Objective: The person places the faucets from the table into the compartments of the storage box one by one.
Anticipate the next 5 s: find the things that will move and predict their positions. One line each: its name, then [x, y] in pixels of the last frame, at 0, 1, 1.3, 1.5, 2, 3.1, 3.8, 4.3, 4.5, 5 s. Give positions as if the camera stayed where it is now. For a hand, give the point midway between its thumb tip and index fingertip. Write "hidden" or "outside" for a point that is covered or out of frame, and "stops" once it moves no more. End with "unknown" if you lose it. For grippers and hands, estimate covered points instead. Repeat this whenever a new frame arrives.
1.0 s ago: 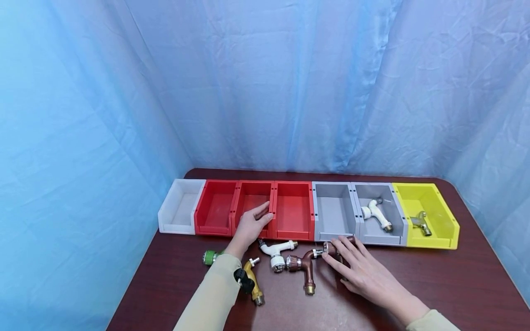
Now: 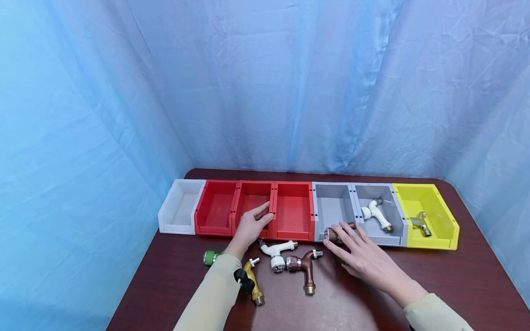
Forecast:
dark brown faucet: [338, 235] [339, 219] [339, 215] [339, 214] [338, 210] [337, 207] [336, 208] [336, 210] [335, 214] [334, 214]
right hand: [334, 247] [332, 235] [336, 232] [334, 228] stops

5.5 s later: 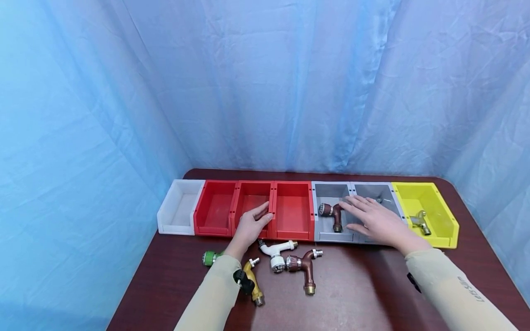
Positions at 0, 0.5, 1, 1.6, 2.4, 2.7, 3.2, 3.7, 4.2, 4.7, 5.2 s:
left hand: [272, 207] [272, 207] [272, 207] [271, 207] [274, 211] [280, 220] [296, 242] [310, 263] [321, 277] [320, 279] [319, 281]
right hand: [344, 215] [360, 209] [381, 201] [399, 202] [403, 207] stops

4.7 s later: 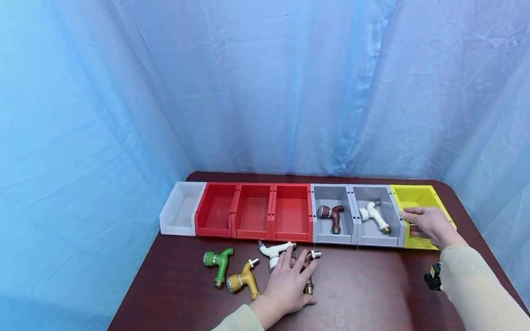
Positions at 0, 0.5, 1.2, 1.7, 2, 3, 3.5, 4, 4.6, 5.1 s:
copper-brown faucet with silver nozzle: [305, 268] [305, 267] [305, 269] [305, 269] [307, 267] [308, 255] [304, 246] [298, 235] [294, 222] [292, 217]
left hand: [318, 279] [317, 282] [315, 284] [315, 284] [317, 282] [317, 271] [313, 262] [306, 250] [302, 235] [301, 228]

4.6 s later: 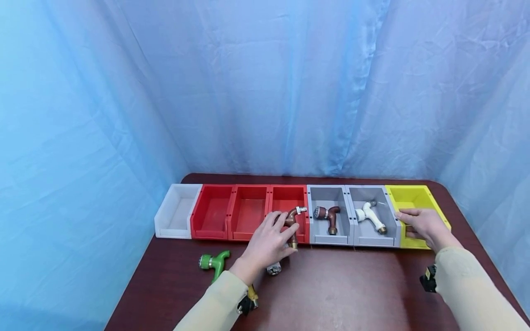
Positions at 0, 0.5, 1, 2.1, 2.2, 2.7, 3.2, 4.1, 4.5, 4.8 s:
copper-brown faucet with silver nozzle: [291, 223] [289, 218] [288, 212] [289, 208] stops
left hand: [299, 237] [297, 229] [298, 223] [298, 217] [298, 216] [300, 214] [302, 215] stops

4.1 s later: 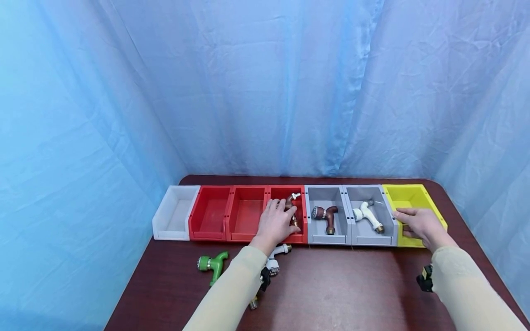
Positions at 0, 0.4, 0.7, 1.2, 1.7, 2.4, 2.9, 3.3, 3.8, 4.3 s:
white faucet: [273, 256] [273, 256] [273, 256] [273, 256] [273, 256] [273, 256] [273, 256] [273, 254] [275, 256] [286, 263]
left hand: [299, 218] [299, 218] [298, 219] [296, 222] [290, 229] [287, 244] [283, 256] [279, 258] [284, 266] [297, 271]

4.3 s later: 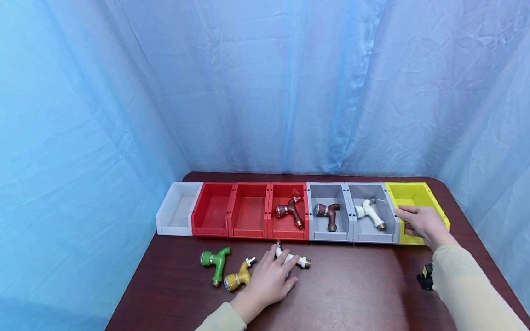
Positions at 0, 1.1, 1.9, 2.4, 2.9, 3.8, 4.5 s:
white faucet: [287, 258] [301, 263] [292, 262] [287, 259] [284, 258] [280, 258] [280, 257]
left hand: [299, 267] [318, 276] [307, 275] [297, 272] [293, 270] [287, 270] [287, 271]

